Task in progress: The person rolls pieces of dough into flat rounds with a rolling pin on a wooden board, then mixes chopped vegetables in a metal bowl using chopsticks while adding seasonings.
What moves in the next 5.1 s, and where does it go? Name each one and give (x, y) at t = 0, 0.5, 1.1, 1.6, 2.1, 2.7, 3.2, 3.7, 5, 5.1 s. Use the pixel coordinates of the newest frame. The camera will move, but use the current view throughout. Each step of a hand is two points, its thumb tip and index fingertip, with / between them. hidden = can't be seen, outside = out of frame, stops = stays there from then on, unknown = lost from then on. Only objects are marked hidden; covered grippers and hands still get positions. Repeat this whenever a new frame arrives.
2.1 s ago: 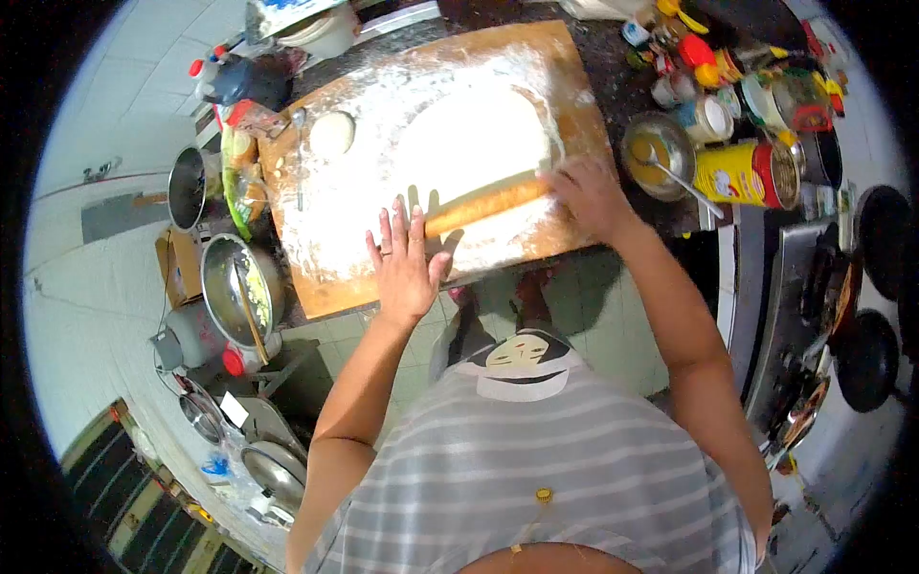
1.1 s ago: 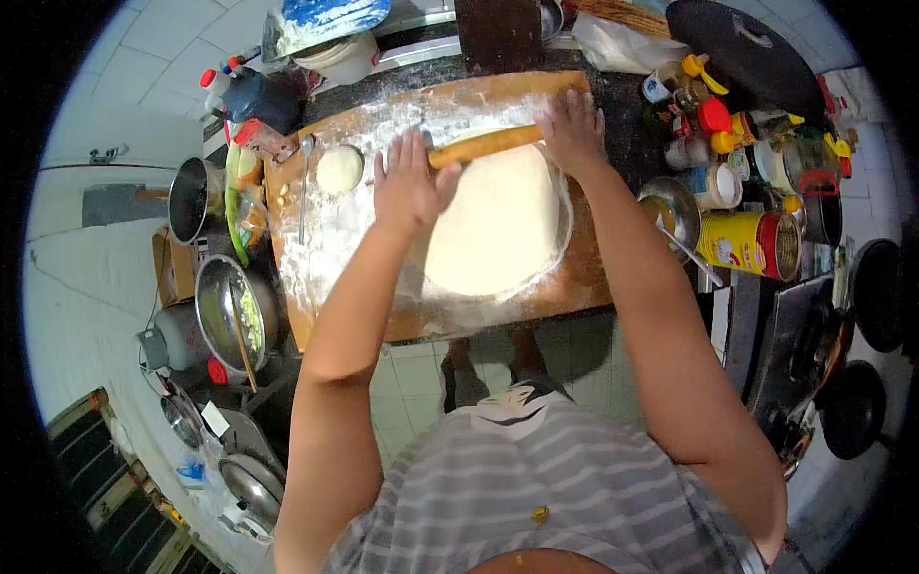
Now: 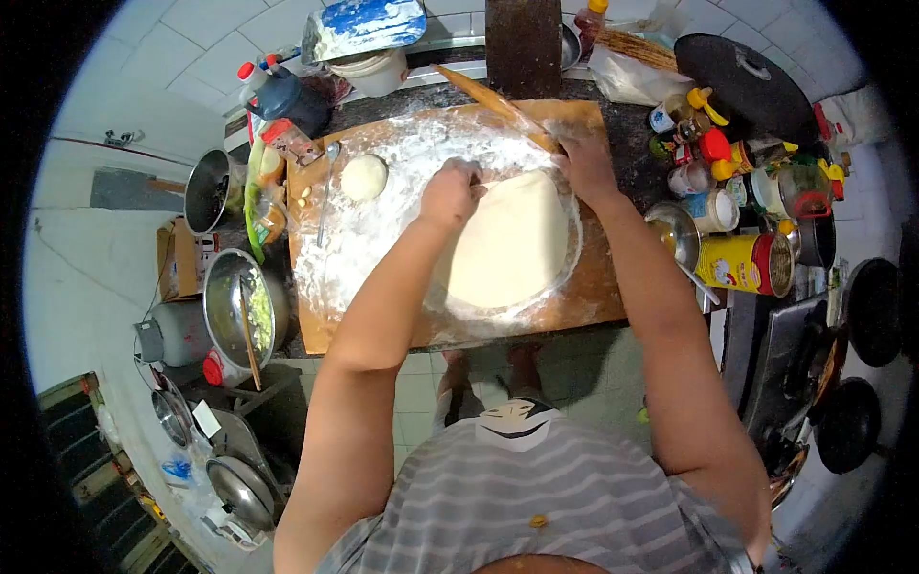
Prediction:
wooden rolling pin: (520, 121) (545, 129) (545, 129) (545, 129) (554, 130) (676, 122) (619, 198) (543, 253) (403, 250) (403, 252)
large flat dough round: (505, 241) (502, 241) (497, 232) (499, 226) (496, 212) (549, 180) (549, 181) (531, 185) stops
smaller piece of dough: (363, 178) (363, 178) (363, 178) (363, 178) (363, 178) (363, 178) (363, 178) (402, 262) (392, 279) (396, 280)
left hand: (484, 188)/(478, 179) (473, 178)/(465, 171) (456, 154)/(454, 145) (475, 149)/(468, 139) (496, 224)/(475, 178) (550, 190)/(533, 141) (519, 150)/(487, 106) (417, 275)/(425, 248) (354, 220)/(321, 188) (360, 224)/(326, 186)
right hand: (562, 159)/(560, 138) (498, 177)/(490, 172) (503, 172)/(489, 152) (501, 159)/(505, 153) (569, 145)/(570, 118) (667, 150)/(673, 146) (625, 249)/(641, 229) (553, 320)/(577, 286) (429, 266)/(444, 226) (440, 270)/(452, 238)

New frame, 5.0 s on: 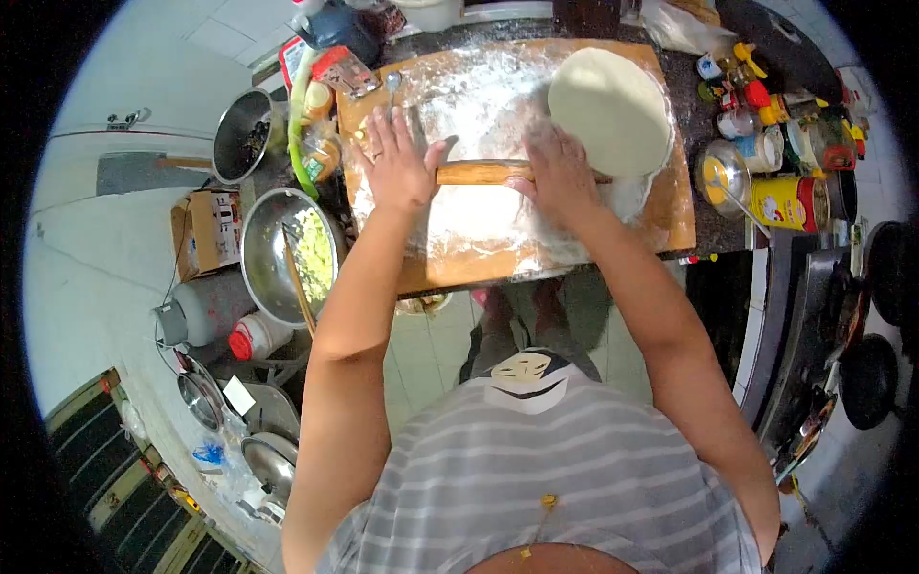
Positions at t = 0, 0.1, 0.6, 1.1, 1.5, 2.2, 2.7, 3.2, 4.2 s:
wooden rolling pin: (488, 172) (490, 173) (564, 159) (564, 159) (564, 159) (564, 159) (564, 159) (564, 159) (463, 196)
smaller piece of dough: (477, 204) (483, 203) (488, 213) (444, 249) (408, 277) (402, 259) (444, 198) (434, 196) (461, 204)
left hand: (434, 142)/(396, 108) (449, 141)/(412, 101) (490, 211)/(468, 175) (432, 247)/(436, 228) (378, 285)/(396, 259) (363, 257)/(389, 240) (417, 201)/(399, 186) (408, 204)/(392, 185) (436, 216)/(397, 178)
right hand: (517, 189)/(530, 148) (526, 194)/(535, 162) (492, 22)/outside outside (434, 33)/(436, 35) (487, 222)/(497, 182) (462, 221)/(452, 186) (446, 213)/(447, 174) (510, 216)/(495, 175)

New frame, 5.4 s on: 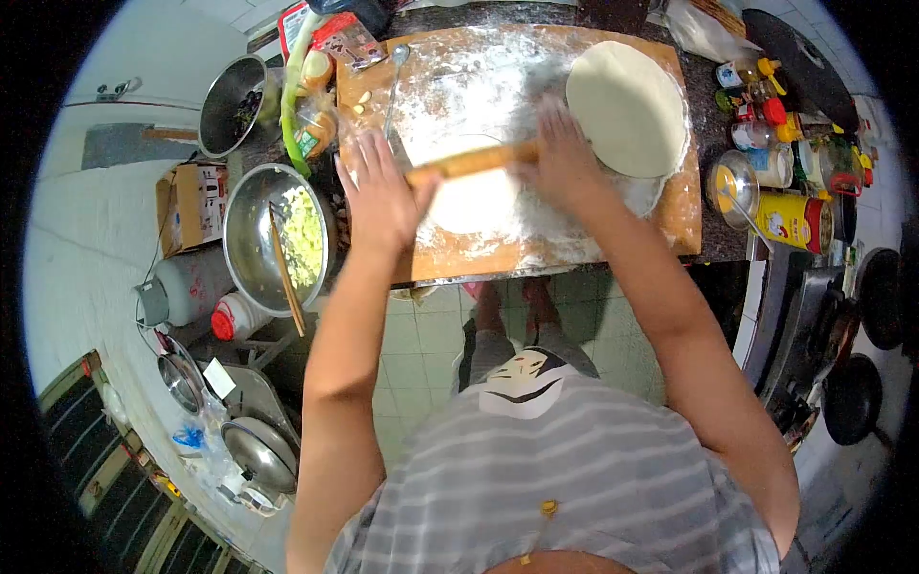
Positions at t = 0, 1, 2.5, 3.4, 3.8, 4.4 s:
wooden rolling pin: (474, 162) (483, 213) (465, 138) (493, 231) (487, 183) (479, 235)
smaller piece of dough: (468, 184) (473, 193) (465, 197) (489, 197) (487, 185) (484, 203)
left hand: (439, 174)/(377, 134) (465, 271)/(411, 215) (511, 204)/(497, 167) (462, 273)/(428, 213) (435, 175)/(398, 128) (432, 254)/(388, 211)
right hand: (514, 169)/(546, 110) (534, 255)/(556, 192) (524, 141)/(513, 113) (547, 275)/(570, 214) (528, 222)/(561, 162) (529, 307)/(552, 239)

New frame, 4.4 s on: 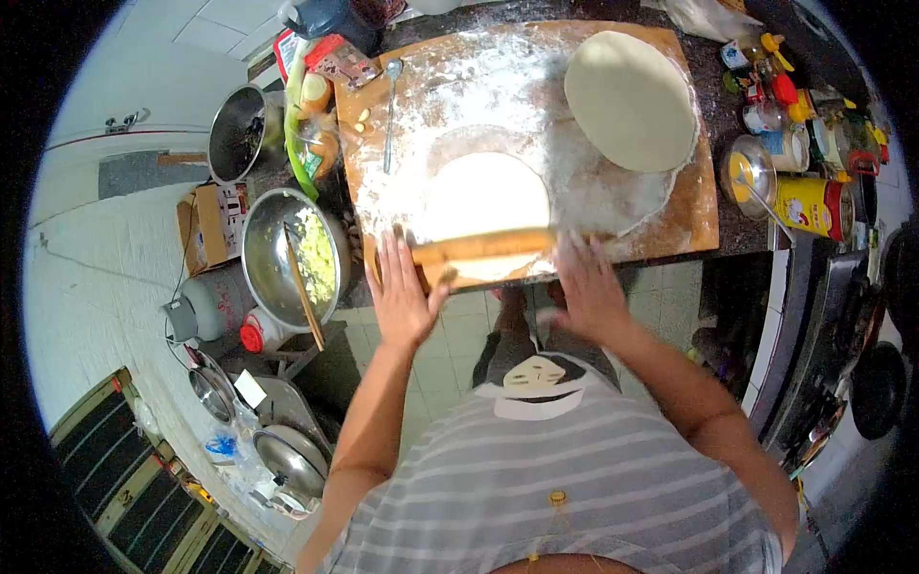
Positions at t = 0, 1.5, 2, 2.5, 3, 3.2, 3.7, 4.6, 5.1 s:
wooden rolling pin: (485, 245) (541, 116) (567, 102) (560, 110) (567, 115) (562, 115) (560, 129) (495, 163) (485, 158)
smaller piece of dough: (488, 212) (493, 206) (493, 204) (500, 198) (500, 198) (500, 198) (504, 194) (498, 193) (491, 189)
left hand: (441, 266)/(395, 227) (502, 203)/(491, 141) (499, 148)/(447, 105) (531, 191)/(503, 142) (400, 158)/(367, 127) (461, 178)/(412, 153) (550, 224)/(526, 168) (443, 144)/(404, 108) (425, 131)/(386, 102)
right hand: (541, 314)/(559, 244) (595, 168)/(611, 143) (612, 176)/(630, 153) (611, 188)/(631, 162) (620, 192)/(635, 169) (615, 194)/(630, 169) (615, 203)/(629, 175) (531, 175)/(565, 121) (510, 182)/(546, 125)

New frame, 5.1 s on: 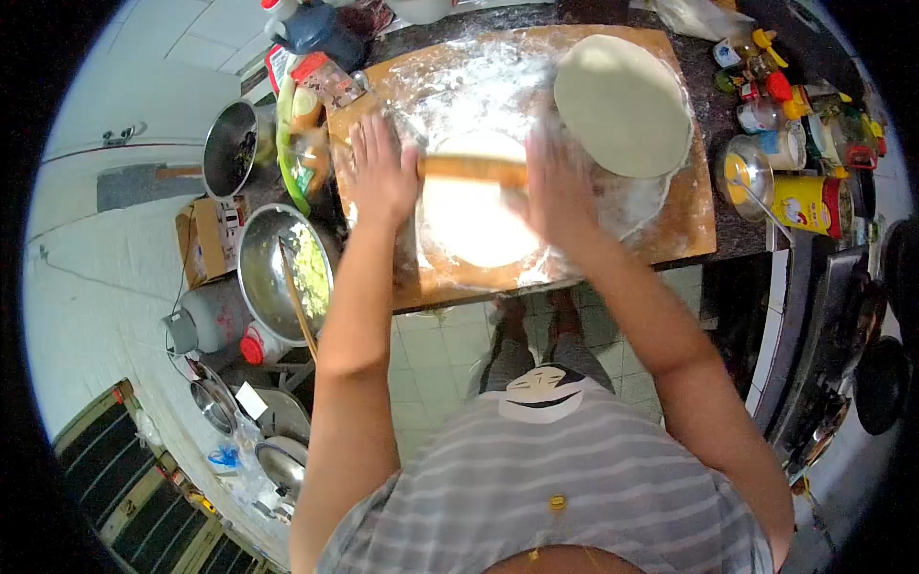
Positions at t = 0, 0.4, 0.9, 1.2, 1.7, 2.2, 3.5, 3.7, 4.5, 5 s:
wooden rolling pin: (474, 169) (483, 213) (518, 182) (536, 134) (570, 158) (512, 219) (590, 220) (549, 209) (518, 242) (458, 268)
smaller piece of dough: (481, 201) (490, 199) (500, 193) (505, 193) (528, 200) (509, 182) (503, 194) (518, 191) (508, 180) (506, 192)
left hand: (414, 143)/(375, 115) (460, 224)/(428, 183) (481, 155)/(467, 110) (511, 72)/(488, 30) (605, 96)/(576, 44) (498, 239)/(510, 177) (642, 192)/(651, 131) (530, 209)/(540, 158) (532, 266)/(559, 213) (495, 244)/(497, 182)
right hand: (500, 193)/(534, 133) (547, 296)/(575, 239) (550, 264)/(587, 210) (579, 171)/(588, 144) (613, 207)/(634, 179) (549, 282)/(534, 260) (599, 293)/(616, 257) (562, 290)/(579, 248) (547, 329)/(556, 290) (497, 343)/(479, 313)

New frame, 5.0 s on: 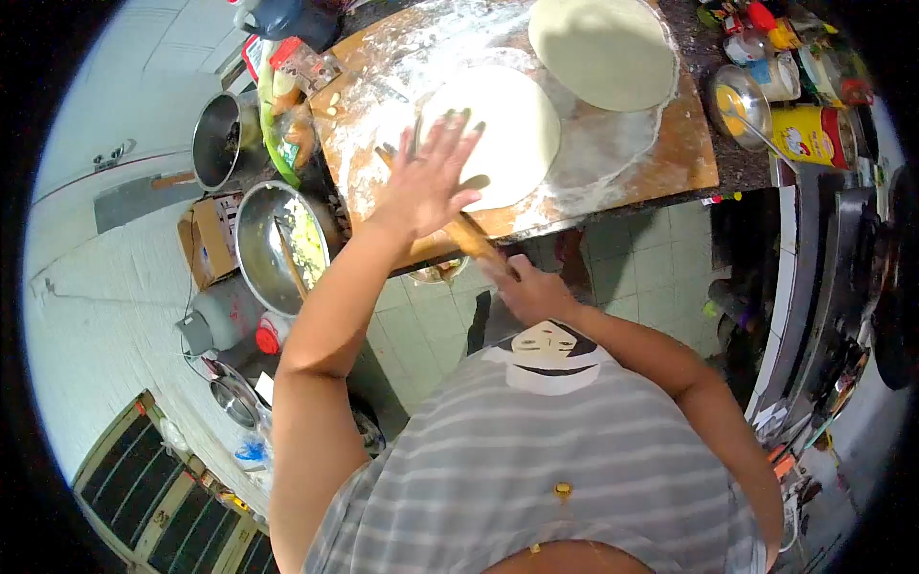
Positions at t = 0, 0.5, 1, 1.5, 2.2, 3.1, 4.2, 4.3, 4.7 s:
wooden rolling pin: (448, 215) (580, 82) (477, 103) (417, 121) (403, 108) (433, 93) (452, 142) (457, 104) (472, 136)
smaller piece of dough: (491, 138) (484, 132) (444, 172) (460, 164) (464, 165) (464, 165) (457, 156) (457, 151) (462, 144)
small metal spoon: (370, 80) (370, 80) (370, 80) (368, 72) (366, 61) hidden hidden hidden hidden
left hand: (483, 186)/(476, 124) (519, 132)/(479, 93) (485, 205)/(481, 146) (387, 91)/(338, 81) (417, 139)/(375, 119) (426, 143)/(389, 112) (418, 161)/(390, 126) (410, 103)/(373, 77) (449, 138)/(418, 90)
right hand: (497, 290)/(476, 262) (615, 182)/(632, 138) (573, 143)/(548, 99) (469, 86)/(454, 60) (374, 73)/(382, 73) (810, 118)/(816, 108) (545, 141)/(530, 115) (538, 107)/(522, 80) (549, 141)/(545, 117)

